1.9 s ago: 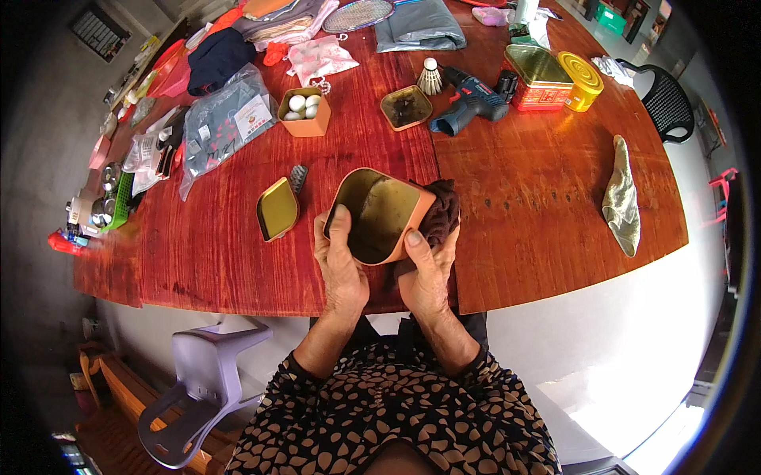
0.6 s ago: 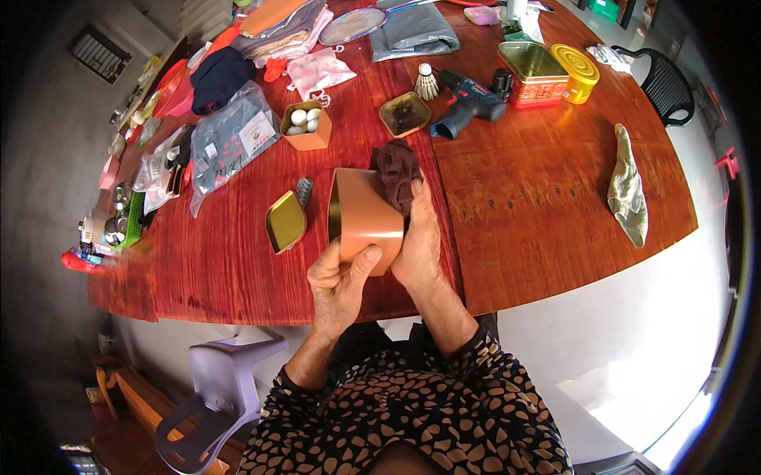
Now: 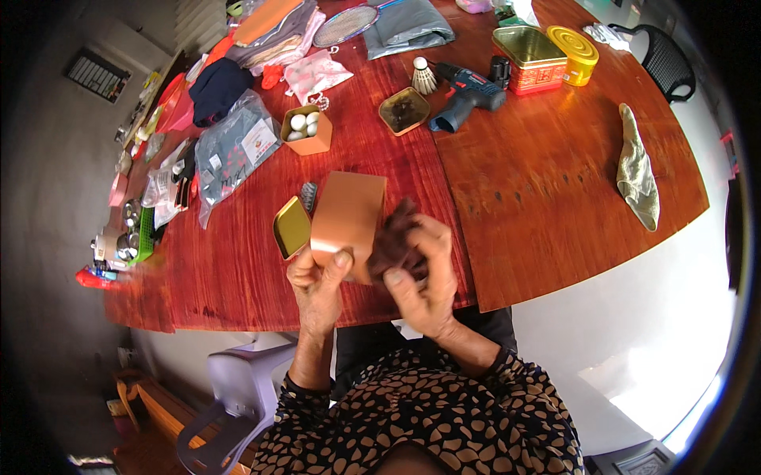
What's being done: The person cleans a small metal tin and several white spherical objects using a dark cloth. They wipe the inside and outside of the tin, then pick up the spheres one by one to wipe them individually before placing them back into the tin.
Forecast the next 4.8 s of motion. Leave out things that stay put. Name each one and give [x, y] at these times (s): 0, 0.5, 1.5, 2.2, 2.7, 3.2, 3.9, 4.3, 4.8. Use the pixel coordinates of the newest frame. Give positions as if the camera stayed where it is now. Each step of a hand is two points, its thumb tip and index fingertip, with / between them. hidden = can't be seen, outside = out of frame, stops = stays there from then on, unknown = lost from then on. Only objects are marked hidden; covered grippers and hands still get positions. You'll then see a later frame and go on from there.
orange metal tin with gold interior: [347, 222] [331, 253] [552, 315] [602, 330] [581, 346] [584, 349] [570, 269] [553, 255] [533, 251]
dark brown cloth: [396, 243] [378, 255] [587, 307] [600, 356] [618, 331] [611, 323] [603, 329] [541, 299] [544, 294]
left hand: [341, 257]/[343, 246] [332, 307]/[324, 291] [542, 309]/[549, 305] [570, 357]/[574, 353] [563, 377]/[568, 361] [563, 371]/[567, 355] [558, 280]/[563, 277] [521, 252]/[554, 253] [484, 242]/[520, 237]
right hand: [390, 269]/[405, 233] [383, 248]/[380, 219] [594, 302]/[597, 288] [585, 367]/[605, 359] [607, 348]/[620, 335] [619, 331]/[613, 316] [610, 329]/[612, 305] [534, 317]/[540, 305] [541, 308]/[550, 295]

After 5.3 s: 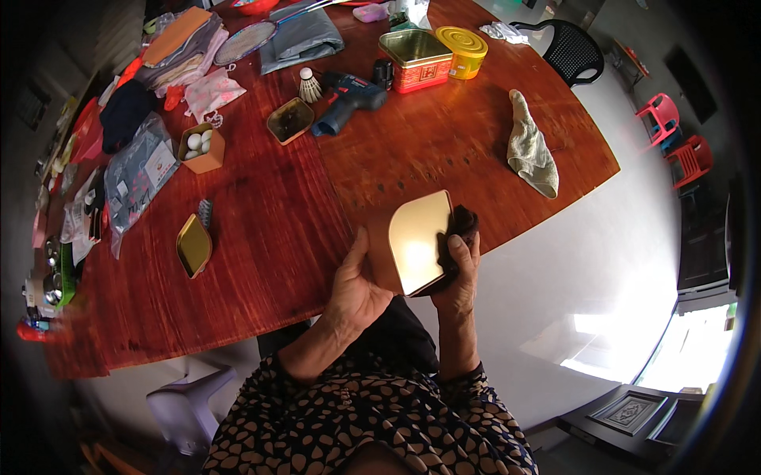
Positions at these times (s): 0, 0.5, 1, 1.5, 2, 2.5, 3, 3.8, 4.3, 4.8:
orange metal tin with gold interior: [408, 243] [416, 242] [415, 264] [401, 291] [390, 266] [386, 272] [390, 286] [384, 269] [337, 263] [324, 231]
dark brown cloth: [458, 240] [432, 278] [493, 261] [486, 238] [441, 245] [439, 265] [427, 251] [386, 308] [411, 273] [387, 239]
left hand: [356, 230]/[388, 218] [414, 253]/[397, 221] [421, 280]/[397, 227] [387, 299]/[398, 240] [326, 236]/[382, 226] [332, 242]/[382, 234] [331, 248]/[383, 243] [338, 258]/[374, 233] [275, 249]/[319, 226] [254, 229]/[272, 208]
right hand: [455, 239]/[457, 214] [403, 289]/[422, 270] [476, 271]/[489, 245] [484, 226]/[482, 212] [447, 248]/[438, 227] [430, 286]/[437, 247] [430, 267]/[436, 240] [394, 323]/[391, 285] [410, 283]/[412, 259] [376, 231]/[373, 219]

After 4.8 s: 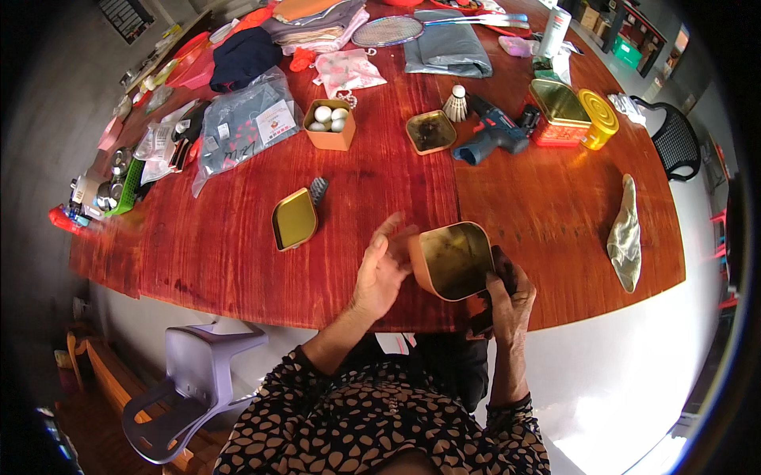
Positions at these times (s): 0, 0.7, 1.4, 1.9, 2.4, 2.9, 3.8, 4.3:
orange metal tin with gold interior: [452, 261] [460, 213] [455, 198] [450, 203] stops
dark brown cloth: [498, 286] [504, 244] [494, 233] [495, 254] [473, 262] [472, 283] [441, 304] [453, 296]
orange metal tin of white balls: [329, 125] [333, 122] [379, 224] [382, 242] stops
white ball: [338, 125] [343, 124] [393, 238] [396, 257] [395, 258] [412, 255] [419, 294] [426, 287]
white ball: [339, 114] [343, 113] [395, 215] [397, 234] stops
left hand: [383, 234]/[400, 216] [339, 146]/[339, 134] [376, 270]/[383, 259] [390, 289]/[383, 271] [391, 266]/[396, 243] [405, 269]/[407, 231] [432, 319]/[425, 277] [422, 300]/[424, 255]
right hand: [492, 276]/[491, 263] [500, 233]/[500, 228] [492, 214]/[492, 212] [507, 226]/[502, 225] [472, 264]/[481, 249] [467, 284]/[482, 258] [428, 316]/[438, 296] [452, 291]/[461, 272]

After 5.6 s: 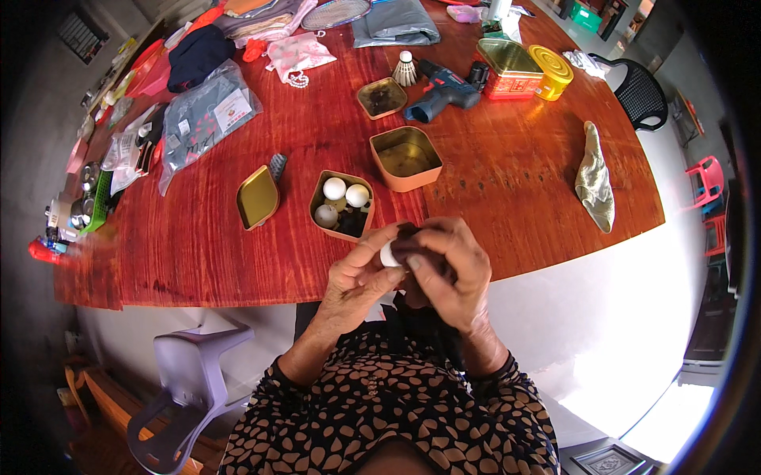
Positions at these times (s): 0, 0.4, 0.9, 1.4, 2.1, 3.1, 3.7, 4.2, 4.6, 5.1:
dark brown cloth: [414, 249] [405, 263] [414, 252] [421, 251] [425, 238] [428, 249] [418, 252] [430, 262] [409, 233] [441, 254]
white ball: [392, 254] [387, 248] [388, 248] [395, 258] [401, 260] [407, 277] [379, 233] [401, 258] [394, 241] [396, 238]
left hand: [396, 278]/[395, 224] [399, 272]/[394, 235] [397, 270]/[386, 224] [401, 278]/[390, 239] [400, 273]/[396, 238] [401, 289]/[401, 261] [364, 238]/[374, 213] [385, 247]/[407, 234] [379, 234]/[401, 223] [374, 234]/[395, 218]
right hand: [409, 261]/[416, 238] [400, 278]/[399, 262] [406, 252]/[407, 233] [412, 237]/[412, 227] [419, 232]/[421, 221] [422, 240]/[415, 232] [401, 267]/[415, 228] [414, 260]/[416, 231] [401, 248]/[407, 210] [442, 254]/[446, 226]

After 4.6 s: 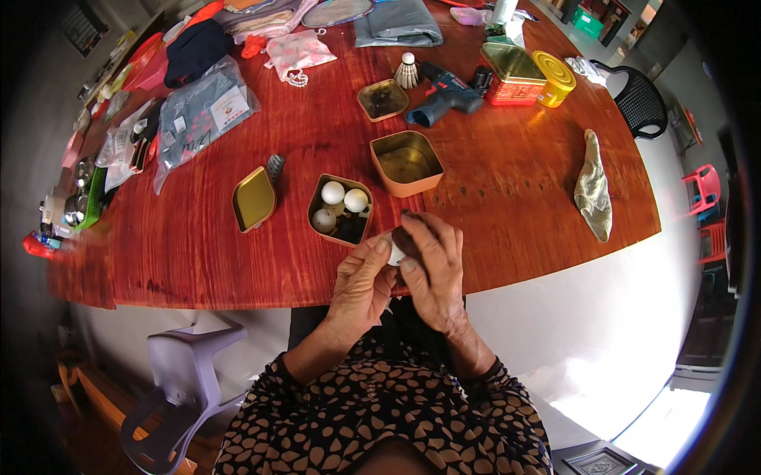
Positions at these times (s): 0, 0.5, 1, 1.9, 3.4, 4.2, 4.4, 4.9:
dark brown cloth: [409, 242] [441, 265] [416, 281] [432, 270] [452, 240] [453, 236] [454, 237] [424, 252]
white ball: [394, 249] [397, 246] [391, 241] [405, 269] [406, 174] [395, 173] stops
white ball: [356, 199] [356, 199] [356, 199] [356, 199] hidden [354, 202] [353, 200] [411, 228]
left hand: [379, 242]/[401, 231] [373, 242]/[395, 226] [381, 243]/[387, 222] [410, 291]/[409, 251] [410, 184]/[407, 160] [348, 215]/[345, 197] [350, 211]/[344, 191] [409, 242]/[412, 224]
right hand: [401, 257]/[409, 219] [442, 265]/[448, 237] [409, 289]/[417, 255] [422, 271]/[417, 250] [443, 246]/[452, 218] [446, 241]/[453, 216] [445, 241]/[454, 217] [413, 261]/[424, 232]

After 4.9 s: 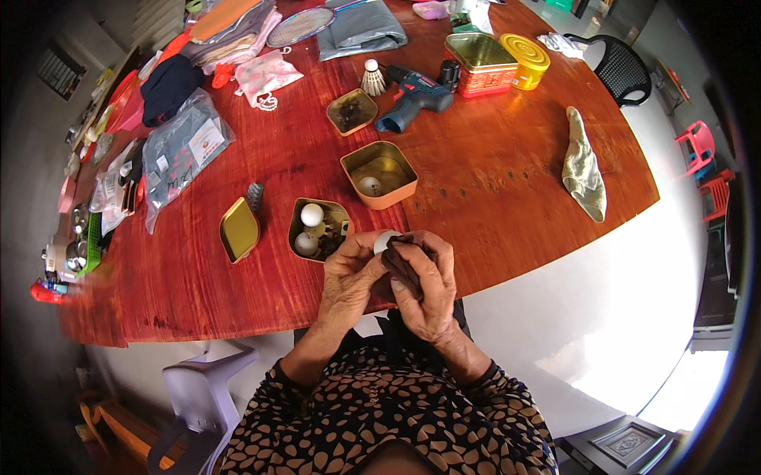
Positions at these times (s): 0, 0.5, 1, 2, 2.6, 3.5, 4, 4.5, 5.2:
dark brown cloth: [402, 266] [400, 263] [426, 264] [408, 282] [418, 289] [417, 294] [386, 299] [385, 302] [402, 290]
white ball: [386, 243] [385, 260] [372, 252] [394, 270] [390, 272] [390, 297] [376, 266] [375, 260] [389, 278]
left hand: [387, 258]/[389, 238] [377, 265]/[389, 249] [363, 256]/[377, 242] [402, 299]/[391, 262] [388, 291]/[386, 257] [392, 311]/[392, 264] [367, 276]/[375, 249] [371, 269]/[370, 238] [405, 304]/[385, 265]
right hand: [393, 276]/[398, 247] [403, 256]/[399, 230] [430, 261]/[452, 229] [401, 308]/[391, 290] [399, 305]/[395, 281] [412, 304]/[405, 281] [388, 310]/[399, 272] [384, 315]/[385, 281] [401, 308]/[386, 299]

